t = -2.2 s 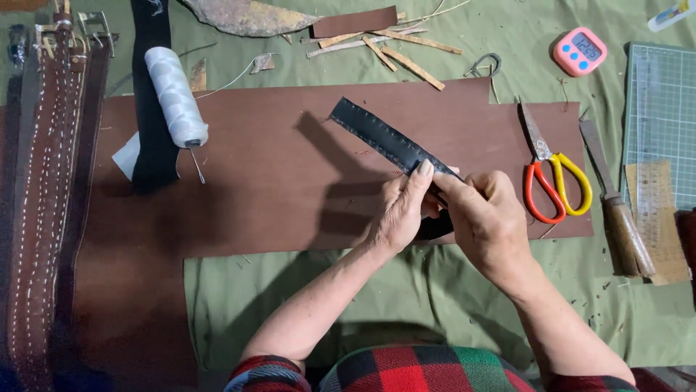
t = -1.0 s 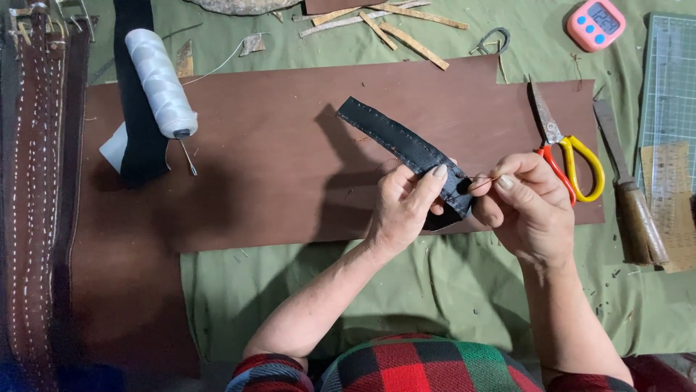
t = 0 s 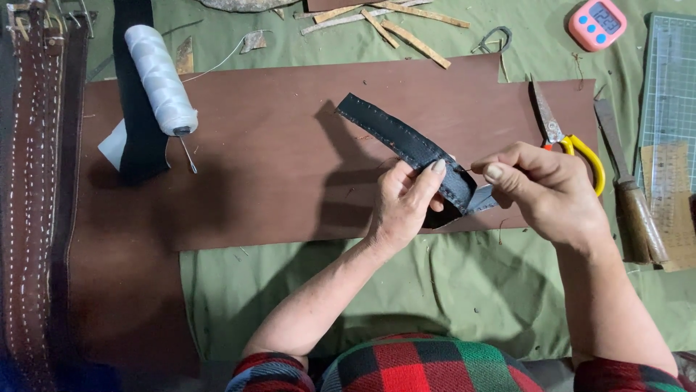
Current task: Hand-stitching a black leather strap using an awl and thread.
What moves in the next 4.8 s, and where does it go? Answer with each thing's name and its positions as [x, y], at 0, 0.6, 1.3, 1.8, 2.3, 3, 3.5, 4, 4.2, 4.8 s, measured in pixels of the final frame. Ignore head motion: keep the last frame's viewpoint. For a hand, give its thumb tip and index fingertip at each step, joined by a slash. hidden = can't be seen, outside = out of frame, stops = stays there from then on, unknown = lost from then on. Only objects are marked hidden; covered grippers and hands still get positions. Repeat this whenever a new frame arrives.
black leather strap: [437, 163] [434, 159] [434, 168] [431, 178] [419, 189] [423, 195] [420, 184] [413, 181] [410, 186] [413, 180]
wooden-handled awl: hidden hidden hidden hidden [460, 189] [478, 211] [466, 209] [466, 223] [470, 208] [465, 225]
thin brown thread: [468, 170] [446, 169] [455, 178] [454, 195] hidden hidden hidden [429, 194] stops
left hand: [441, 164]/[440, 179] [442, 173]/[442, 186] [456, 176]/[444, 169] [461, 189]/[446, 176] [440, 211]/[435, 197] [447, 222]/[438, 201] [416, 174]/[422, 177] [408, 171]/[415, 175] [398, 165]/[405, 166] [403, 171]/[414, 181]
right hand: [490, 170]/[480, 172] [457, 168]/[461, 169] [461, 174]/[463, 177] [455, 193]/[459, 197] [513, 197]/[499, 154] [460, 217]/[470, 193] [467, 217]/[451, 195] [478, 221]/[445, 219] [456, 218]/[463, 190] [474, 224]/[450, 231]

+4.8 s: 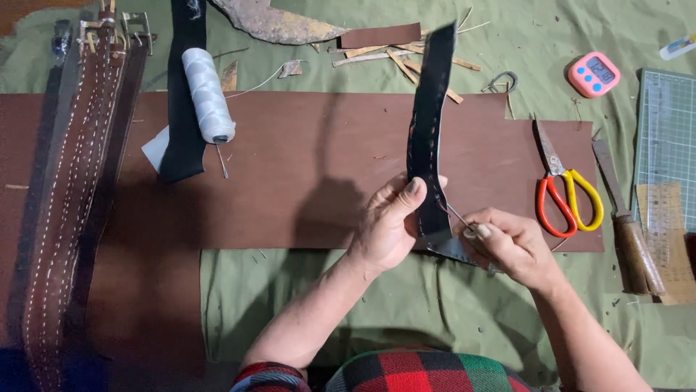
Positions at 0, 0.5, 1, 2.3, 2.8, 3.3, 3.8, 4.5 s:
black leather strap: [427, 187] [407, 189] [406, 190] [419, 185] [415, 183] [412, 182] [404, 178] [394, 167]
wooden-handled awl: [472, 231] [463, 223] [522, 224] [474, 196] [467, 200] [490, 189] [517, 218] [454, 190]
thin brown thread: [443, 205] hidden hidden [429, 197] [424, 196] [433, 189] [448, 211] hidden
left hand: [419, 179]/[428, 188] [395, 180]/[417, 185] [399, 184]/[418, 184] [410, 176]/[431, 174] [408, 170]/[430, 168] [402, 170]/[428, 164] [397, 170]/[419, 165] [395, 164]/[400, 175]
right hand: [480, 230]/[458, 236] [457, 232]/[461, 209] [487, 232]/[488, 216] [423, 201]/[424, 196] [426, 194]/[431, 186] [445, 189]/[453, 160] [497, 246]/[501, 248] [415, 189]/[418, 186]

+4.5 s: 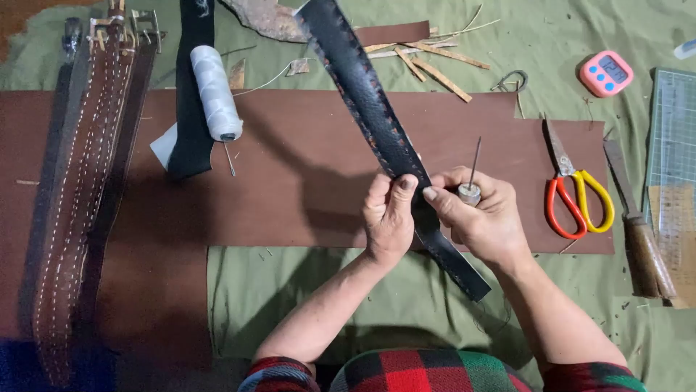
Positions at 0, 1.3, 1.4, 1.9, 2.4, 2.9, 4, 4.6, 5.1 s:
black leather strap: [408, 169] [398, 169] [398, 169] [398, 172] [395, 174] [394, 183] [402, 207] [394, 210] [399, 221]
wooden-handled awl: [469, 193] [434, 204] [434, 204] [434, 205] [431, 205] [430, 204] hidden hidden [429, 239]
left hand: [409, 166]/[414, 177] [417, 172]/[414, 174] [418, 172]/[413, 175] [418, 177]/[411, 177] [415, 185]/[409, 175] [415, 181]/[415, 178] [406, 193]/[416, 191] [411, 202]/[405, 206] [420, 212]/[412, 214]
right hand: [429, 192]/[431, 188] [428, 213]/[427, 178] [428, 212]/[425, 177] [430, 210]/[422, 178] [427, 215]/[422, 182] [432, 214]/[419, 195] [417, 215]/[413, 196] [423, 240]/[423, 208] [437, 250]/[432, 219]

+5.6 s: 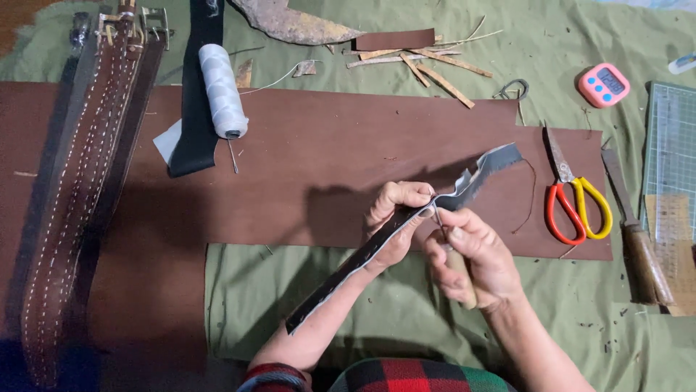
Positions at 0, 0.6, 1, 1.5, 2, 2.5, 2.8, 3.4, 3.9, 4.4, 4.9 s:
black leather strap: [413, 212] [446, 148] [442, 148] [440, 173] [435, 178] [432, 184] [436, 196] [448, 203] [430, 196] [421, 178] [410, 139]
wooden-handled awl: [450, 250] [454, 184] [447, 184] [436, 218] [429, 220] [424, 223] [435, 220] [431, 229] [428, 237] [426, 229] [428, 185]
thin brown thread: hidden hidden hidden [476, 172] [474, 176] [474, 178] [472, 173] [482, 182] [477, 187] hidden hidden
left hand: [433, 207]/[425, 206] [462, 142]/[456, 145] [456, 151]/[452, 143] [460, 179]/[460, 174] [456, 184]/[458, 179] [454, 190]/[457, 186] [454, 195]/[463, 190] [450, 194]/[460, 184] [451, 194]/[452, 189] [443, 175]/[437, 170] [418, 140]/[412, 137]
right hand: [454, 233]/[440, 213] [467, 182]/[455, 167] [460, 200]/[459, 169] [491, 177]/[462, 158] [487, 171]/[463, 182] [486, 168]/[471, 174] [478, 166]/[469, 177] [503, 182]/[490, 186] [493, 187]/[478, 192] [483, 117]/[489, 94] [431, 191]/[417, 189]

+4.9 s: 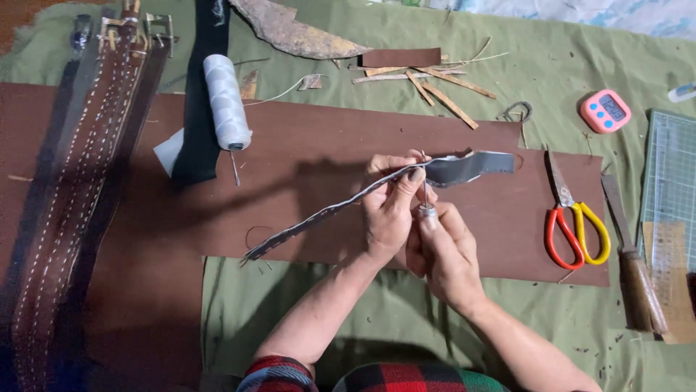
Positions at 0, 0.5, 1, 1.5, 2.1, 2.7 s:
black leather strap: [411, 169] [406, 172] [411, 166] [400, 162] [424, 182] [421, 185]
wooden-handled awl: [427, 215] [438, 228] [446, 216] [445, 216] [488, 203] [501, 193]
left hand: [419, 171]/[413, 167] [421, 171]/[419, 169] [424, 160]/[421, 156] [416, 155]/[422, 148] [442, 183]/[439, 182] [438, 187]/[436, 181]
right hand: [430, 221]/[416, 218] [456, 220]/[424, 244] [447, 219]/[438, 235] [447, 219]/[430, 231] [453, 195]/[461, 185] [470, 185]/[468, 184]

